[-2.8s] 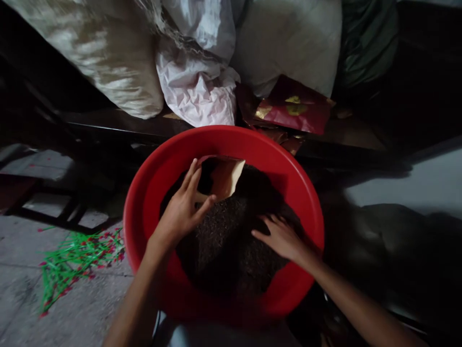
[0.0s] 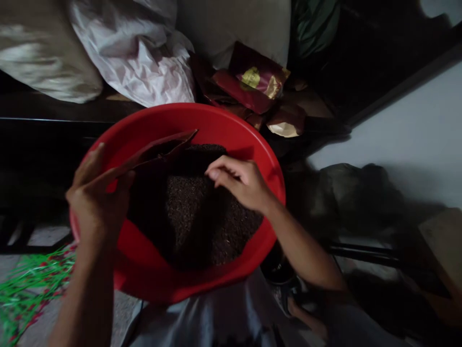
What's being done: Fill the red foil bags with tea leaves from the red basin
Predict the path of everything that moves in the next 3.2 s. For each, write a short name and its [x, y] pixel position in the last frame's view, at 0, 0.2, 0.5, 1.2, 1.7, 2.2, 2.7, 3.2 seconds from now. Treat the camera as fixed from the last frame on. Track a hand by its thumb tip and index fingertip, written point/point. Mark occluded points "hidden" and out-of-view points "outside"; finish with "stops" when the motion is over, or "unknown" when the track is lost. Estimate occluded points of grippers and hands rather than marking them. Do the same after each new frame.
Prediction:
red foil bag: [148, 156] [160, 155] [165, 158] [155, 156] [160, 147] [163, 154] [167, 152] [162, 155]
left hand: [134, 170]/[132, 158] [138, 174]/[142, 166] [146, 178]/[154, 176] [137, 171]/[144, 164] [149, 177]/[159, 176] [154, 179]/[161, 182] [148, 177]/[154, 179] [146, 177]/[155, 177]
right hand: [215, 169]/[215, 168] [224, 176]/[233, 169] [208, 211]/[204, 190] [183, 148]/[169, 143] [182, 209]/[179, 191] [178, 194]/[169, 177] [208, 145]/[203, 140] [148, 206]/[154, 190]

